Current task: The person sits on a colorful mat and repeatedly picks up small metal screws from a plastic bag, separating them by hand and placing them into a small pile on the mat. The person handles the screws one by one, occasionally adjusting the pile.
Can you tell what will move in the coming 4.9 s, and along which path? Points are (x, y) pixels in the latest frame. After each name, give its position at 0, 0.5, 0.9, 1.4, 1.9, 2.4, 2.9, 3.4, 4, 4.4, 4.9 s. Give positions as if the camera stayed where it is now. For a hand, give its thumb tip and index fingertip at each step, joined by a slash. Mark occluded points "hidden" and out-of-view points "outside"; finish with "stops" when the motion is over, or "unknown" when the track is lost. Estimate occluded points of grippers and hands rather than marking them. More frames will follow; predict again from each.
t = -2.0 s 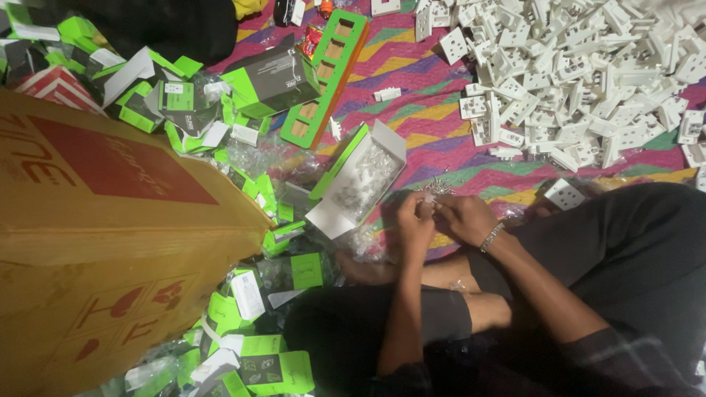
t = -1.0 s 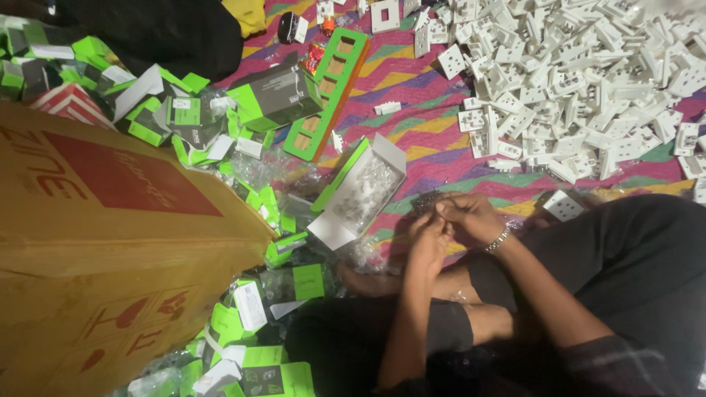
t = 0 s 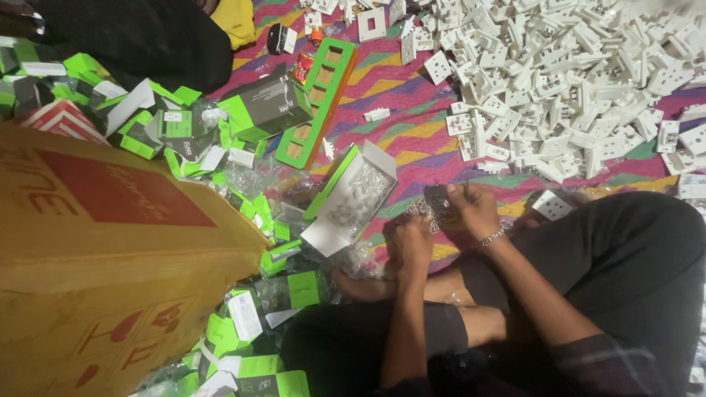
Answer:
thin metal blade tool: (467, 187) (468, 192) (460, 200) (450, 209) (439, 218) (458, 202) hidden hidden (461, 207) stops
small clear screw packet: (434, 214) (432, 214) (353, 248) hidden hidden hidden hidden hidden hidden hidden hidden
left hand: (427, 219)/(425, 223) (420, 221)/(423, 211) (358, 249)/(352, 241) (357, 215)/(357, 210) (371, 206)/(367, 212) (432, 221)/(434, 224) (428, 218)/(436, 227) (440, 223)/(443, 219) (444, 225)/(446, 224) (443, 227)/(441, 223) (440, 222)/(445, 222)
right hand: (451, 187)/(450, 199) (449, 191)/(450, 194) (422, 226)/(425, 223) (455, 238)/(450, 221) (435, 232)/(436, 223) (441, 218)/(440, 217) (444, 225)/(441, 219) (447, 223)/(447, 224) stops

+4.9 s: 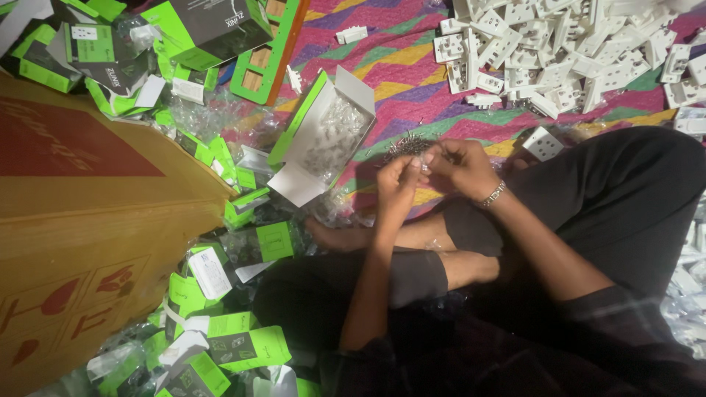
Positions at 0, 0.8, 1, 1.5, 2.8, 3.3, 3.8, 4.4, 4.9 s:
thin metal blade tool: (442, 150) (435, 143) (422, 157) (425, 167) hidden (437, 150) (440, 148) (439, 149) (428, 159)
small clear screw packet: (425, 163) (420, 161) (411, 159) (418, 167) (399, 182) (407, 157) (402, 161) (400, 159) hidden
left hand: (420, 162)/(425, 162) (417, 164)/(420, 162) (412, 156)/(417, 160) (414, 162)/(416, 155) (398, 170)/(397, 165) (400, 158)/(401, 151) (389, 164)/(389, 156) (391, 159)/(386, 145) (308, 197)/(290, 198)
right hand: (430, 160)/(430, 162) (432, 156)/(430, 148) (432, 165)/(423, 154) (429, 172)/(423, 159) (410, 198)/(406, 186) (423, 155)/(426, 159) (423, 154)/(425, 159) (423, 155)/(426, 162) (398, 238)/(392, 232)

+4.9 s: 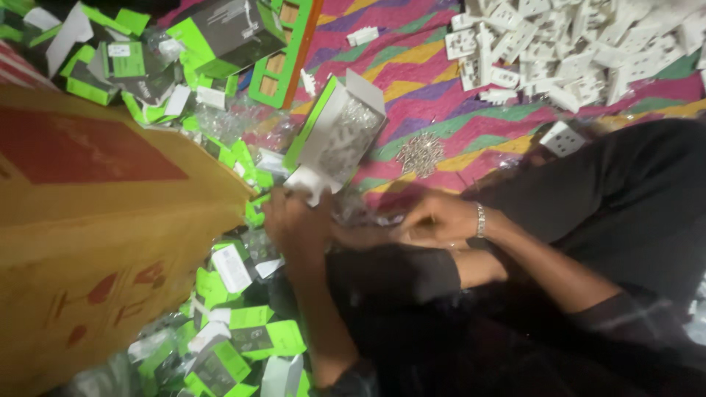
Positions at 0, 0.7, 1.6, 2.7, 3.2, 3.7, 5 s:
thin metal blade tool: (444, 156) (430, 169) (448, 155) (427, 165) (469, 120) (440, 144) (488, 119)
small clear screw packet: hidden hidden (423, 163) (421, 163) (482, 200) (435, 158) (441, 142)
left hand: (325, 196)/(307, 197) (338, 158)/(337, 154) (420, 162)/(422, 162) (422, 156)/(428, 156) (470, 196)/(480, 189) (437, 164)/(442, 159) (418, 158)/(411, 146)
right hand: (414, 236)/(408, 230) (422, 181)/(429, 185) (429, 164)/(430, 171) (429, 171)/(419, 148) (461, 125)/(452, 133) (437, 157)/(429, 148) (464, 127)/(464, 141)

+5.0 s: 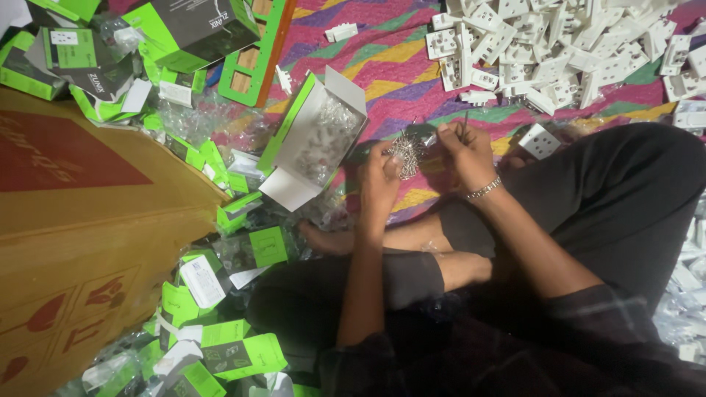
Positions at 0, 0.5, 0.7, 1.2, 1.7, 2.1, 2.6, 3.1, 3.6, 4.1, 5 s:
thin metal blade tool: (466, 120) (464, 121) (463, 121) (462, 121) (461, 122) (444, 135) (425, 151) (422, 143) (426, 147) (422, 148) (428, 148)
small clear screw packet: (420, 143) (420, 145) (420, 145) (419, 145) (418, 146) (407, 152) (406, 157) (408, 157) stops
left hand: (397, 159)/(390, 147) (391, 159)/(392, 152) (392, 156)/(391, 155) (392, 158)/(390, 156) (394, 159)/(394, 146) (398, 156)/(397, 146) (402, 157)/(402, 146) (404, 159)/(404, 151) (409, 160)/(409, 152) (410, 162)/(407, 161) (411, 161)/(406, 153)
right hand: (443, 128)/(443, 143) (441, 127)/(441, 142) (440, 127)/(441, 144) (438, 128)/(440, 144) (438, 129)/(439, 145) (418, 151)/(417, 142) (413, 162)/(416, 159) (417, 156)/(427, 154) (417, 157)/(424, 153) (420, 160)/(420, 150) (420, 154)/(429, 155)

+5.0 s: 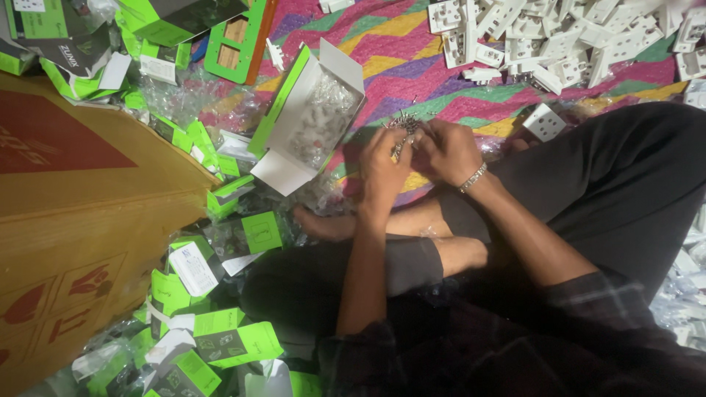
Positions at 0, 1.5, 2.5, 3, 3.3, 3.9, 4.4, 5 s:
thin metal blade tool: (427, 129) (437, 122) (435, 124) (435, 121) (437, 122) (430, 130) (460, 107) (428, 132)
small clear screw packet: (410, 139) (414, 135) (419, 136) (418, 137) (412, 138) (413, 140) (426, 130) (414, 142)
right hand: (419, 136)/(428, 136) (421, 130)/(423, 138) (423, 129)/(426, 135) (419, 127)/(419, 147) (416, 135)/(417, 148) (420, 136)/(426, 138) (441, 107)/(440, 116) (412, 146)/(414, 154)

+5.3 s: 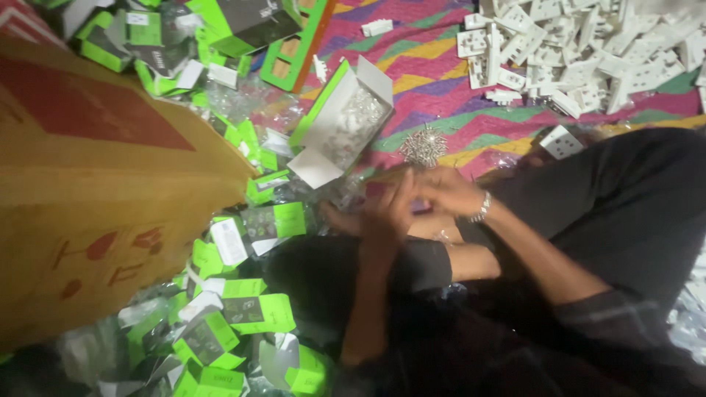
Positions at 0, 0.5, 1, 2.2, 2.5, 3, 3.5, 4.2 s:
open green and white carton: (343, 121) (343, 121) (343, 121) (371, 133) (374, 136) (364, 150) (358, 151) (358, 151)
thin metal blade tool: (452, 163) (450, 190) hidden hidden hidden (451, 139) (451, 134) hidden
bunch of clear screw packets: hidden hidden hidden hidden hidden (383, 149) (397, 152) (431, 158)
left hand: (397, 195)/(400, 190) (214, 344)/(209, 344) (357, 150)/(342, 138) (398, 147)/(394, 147) (389, 155)/(389, 152) (390, 144)/(387, 138) (383, 135)/(401, 129) (422, 140)/(435, 137)
right hand: (410, 190)/(408, 196) (451, 206)/(449, 193) (611, 216)/(613, 218) (603, 170)/(611, 167) (462, 138)/(471, 126) (447, 148)/(454, 161) (449, 139)/(448, 142) (454, 122)/(453, 118)

